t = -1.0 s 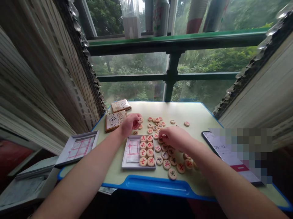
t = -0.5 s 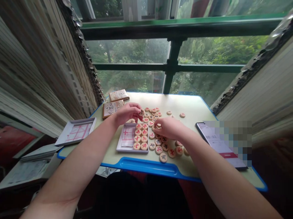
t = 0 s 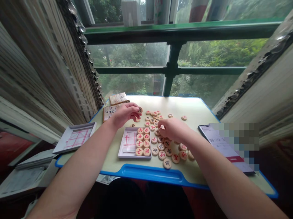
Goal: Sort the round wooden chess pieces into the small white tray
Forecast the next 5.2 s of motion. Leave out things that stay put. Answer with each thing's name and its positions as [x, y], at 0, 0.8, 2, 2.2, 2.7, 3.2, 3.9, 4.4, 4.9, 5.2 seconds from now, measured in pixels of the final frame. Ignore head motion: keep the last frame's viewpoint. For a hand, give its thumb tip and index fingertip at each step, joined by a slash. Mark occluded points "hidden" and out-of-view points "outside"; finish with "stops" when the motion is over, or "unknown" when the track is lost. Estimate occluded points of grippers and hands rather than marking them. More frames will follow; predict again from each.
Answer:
round wooden chess piece with dark character: [140, 110] [137, 114] [137, 112] [137, 112] [138, 112] [138, 113] [138, 114] [148, 125] [147, 127] [148, 122]
round wooden chess piece with dark character: hidden hidden hidden hidden [164, 122] [164, 122] [165, 123] [157, 122] [155, 127] [157, 132]
left hand: [140, 110]/[139, 110] [138, 114]/[136, 115] [137, 112]/[136, 112] [138, 112]/[136, 113] [138, 112]/[136, 113] [138, 113]/[136, 113] [139, 114]/[137, 114] [147, 125]/[149, 124] [147, 127]/[149, 125] [148, 122]/[148, 121]
right hand: [162, 128]/[159, 128] [164, 122]/[163, 122] [164, 122]/[165, 118] [164, 122]/[165, 120] [169, 125]/[168, 122] [172, 120]/[169, 120] [167, 125]/[165, 121] [157, 124]/[156, 120] [155, 125]/[152, 122] [157, 135]/[156, 133]

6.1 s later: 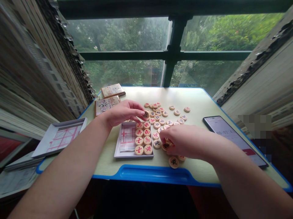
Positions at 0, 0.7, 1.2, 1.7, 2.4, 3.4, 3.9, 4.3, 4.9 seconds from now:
round wooden chess piece with dark character: [146, 115] [147, 117] [148, 120] [150, 121] [149, 118] [146, 113] stops
round wooden chess piece with dark character: hidden hidden hidden hidden hidden [185, 118] [185, 118] [185, 117] [163, 118]
left hand: [146, 115]/[145, 113] [146, 117]/[146, 114] [148, 120]/[148, 117] [152, 122]/[148, 118] [149, 119]/[146, 116] [147, 115]/[148, 111] stops
right hand: [172, 151]/[168, 146] [176, 148]/[165, 145] [187, 124]/[184, 120] unknown

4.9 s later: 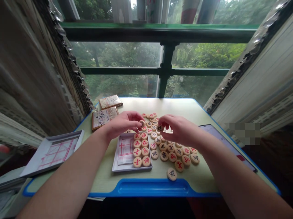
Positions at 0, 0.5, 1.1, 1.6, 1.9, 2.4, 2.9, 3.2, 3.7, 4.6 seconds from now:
round wooden chess piece with dark character: [142, 123] [139, 119] [132, 120] [132, 118] [130, 119] [131, 117] [132, 117] [136, 118] [138, 119] [137, 116]
round wooden chess piece with dark character: [160, 128] [170, 128] hidden hidden hidden hidden hidden hidden hidden hidden
left hand: [144, 125]/[144, 121] [141, 121]/[141, 118] [134, 122]/[133, 119] [134, 121]/[133, 118] [133, 123]/[132, 119] [134, 118]/[133, 116] [135, 119]/[134, 117] [138, 119]/[137, 117] stops
right hand: [162, 132]/[159, 128] [170, 129]/[171, 128] [160, 124]/[154, 123] [150, 128]/[147, 125] [151, 129]/[144, 127] [154, 127]/[148, 126] [151, 130]/[143, 128] [146, 131]/[143, 130] [152, 122]/[151, 117] [152, 118]/[151, 116]

